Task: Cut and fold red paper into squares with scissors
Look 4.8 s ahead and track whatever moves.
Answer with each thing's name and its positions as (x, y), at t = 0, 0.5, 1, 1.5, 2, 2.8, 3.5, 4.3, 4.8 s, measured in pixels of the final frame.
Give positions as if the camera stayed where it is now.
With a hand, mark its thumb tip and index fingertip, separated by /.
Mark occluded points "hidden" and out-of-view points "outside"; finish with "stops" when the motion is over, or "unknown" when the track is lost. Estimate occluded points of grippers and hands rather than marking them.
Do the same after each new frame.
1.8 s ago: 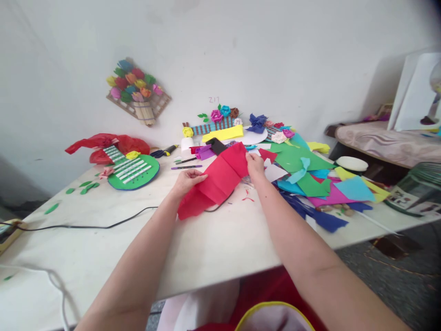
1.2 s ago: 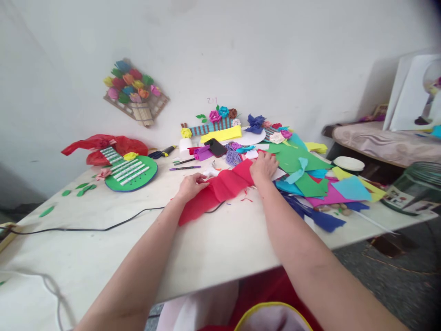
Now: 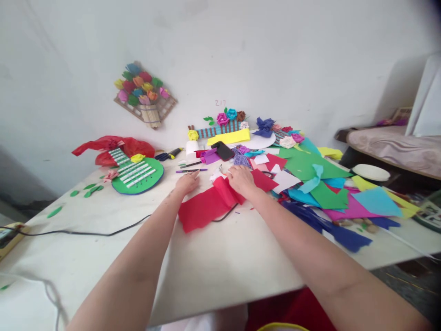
red crepe paper strip: (222, 195) (222, 195) (222, 195) (222, 195) (226, 194) (213, 197) (213, 199) (215, 194) (217, 195)
white hot glue gun: (217, 176) (217, 176) (217, 176) (217, 176) (209, 175) (183, 174) (165, 188) stops
purple pen: (191, 170) (191, 161) (195, 161) (190, 163) stops
left hand: (198, 177)/(198, 170) (200, 167)/(200, 166) (194, 165)/(194, 167) (206, 172)/(203, 171) unknown
right hand: (229, 173)/(228, 172) (223, 167)/(222, 168) (228, 169)/(225, 171) (233, 171)/(231, 171) (234, 183)/(230, 176) (231, 183)/(230, 178) (232, 183)/(231, 179) (228, 185)/(225, 180) (235, 182)/(231, 177)

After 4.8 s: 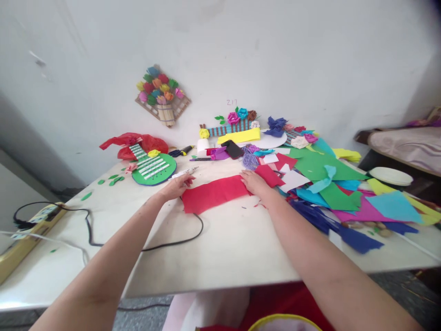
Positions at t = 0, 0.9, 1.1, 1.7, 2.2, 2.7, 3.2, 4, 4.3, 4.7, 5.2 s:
red crepe paper strip: (225, 190) (228, 188) (228, 190) (228, 189) (224, 190) (226, 189) (236, 185) (235, 184) (230, 186) (226, 185) (227, 183)
left hand: (185, 189)/(196, 181) (210, 168)/(204, 165) (207, 171)/(203, 168) (194, 182)/(197, 179) (204, 181)/(205, 178) (205, 183)/(205, 176) (231, 185)/(225, 178) (206, 176)/(205, 173) (207, 181)/(200, 179) (209, 184)/(204, 178) (212, 178)/(204, 170)
right hand: (242, 179)/(239, 174) (236, 180)/(237, 174) (239, 180)/(239, 173) (245, 178)/(244, 172) (220, 188)/(221, 179) (230, 187)/(231, 177) (238, 180)/(238, 172) (241, 177)/(241, 169) (234, 180)/(232, 171) (228, 188)/(228, 176) (230, 186)/(229, 174)

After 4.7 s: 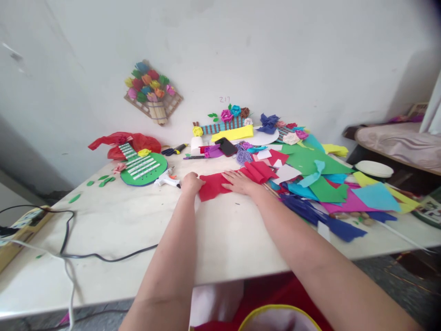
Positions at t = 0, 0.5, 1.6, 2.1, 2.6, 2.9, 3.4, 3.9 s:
red crepe paper strip: (220, 182) (221, 180) (224, 178) (227, 179) (230, 179) (231, 178) (232, 177) (228, 175)
left hand: (204, 182)/(198, 177) (205, 176)/(198, 169) (204, 173)/(206, 172) (208, 172)/(206, 174) unknown
right hand: (222, 185)/(222, 174) (224, 184)/(223, 172) (226, 179)/(228, 167) (231, 169)/(228, 163) (263, 168)/(266, 165) (261, 168)/(266, 164) (262, 168)/(267, 164) (261, 158)/(259, 161)

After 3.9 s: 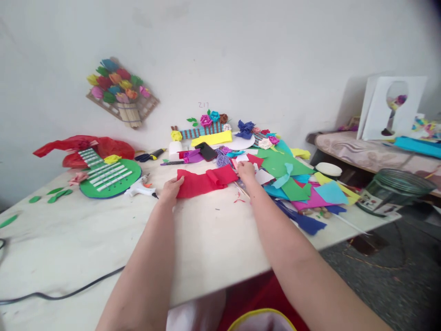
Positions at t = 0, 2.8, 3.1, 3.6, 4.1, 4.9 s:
red crepe paper strip: (208, 180) (205, 179) (205, 169) (210, 165) (213, 168) (216, 167)
black-handled scissors: (237, 169) (229, 162) (242, 155) (252, 152) (252, 159) (210, 176)
right hand: (239, 163)/(238, 165) (235, 168)/(234, 162) (244, 161)/(246, 153) (251, 160)/(255, 153) (251, 164)/(255, 159) (203, 183)/(209, 181)

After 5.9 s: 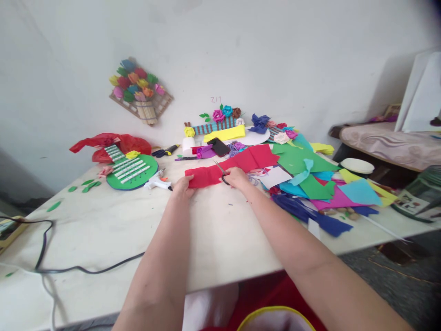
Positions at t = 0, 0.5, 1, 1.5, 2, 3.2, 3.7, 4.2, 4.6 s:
black-handled scissors: (223, 173) (224, 173) (229, 168) (230, 168) (231, 168) (229, 162) (219, 167) (224, 168) (233, 174)
left hand: (195, 176)/(193, 170) (199, 175)/(197, 171) (198, 175)/(198, 167) (192, 172)/(197, 168) (194, 165)/(203, 164) (201, 170)/(204, 164) (208, 170)/(209, 167) (198, 168)/(200, 165) (199, 166)/(206, 164)
right hand: (221, 179)/(223, 178) (219, 179)/(223, 179) (224, 169)/(226, 173) (225, 168)/(226, 171) (226, 168)/(227, 170) (221, 163)/(223, 160) (212, 167)/(212, 166) (220, 168)/(220, 174) (234, 174)/(230, 182)

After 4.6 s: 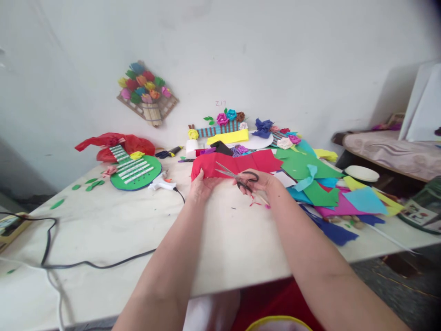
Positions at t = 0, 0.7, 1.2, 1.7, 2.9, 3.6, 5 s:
black-handled scissors: (236, 177) (227, 181) (221, 179) stops
left hand: (203, 168)/(210, 166) (199, 168)/(205, 163) (199, 168)/(205, 164) (193, 168)/(193, 164) (197, 169)/(202, 167) (199, 169)/(202, 166) (190, 168)/(191, 162)
right hand: (238, 177)/(233, 185) (227, 176)/(224, 187) (219, 172)/(217, 181) (221, 173)/(219, 178) (220, 173)/(215, 180) stops

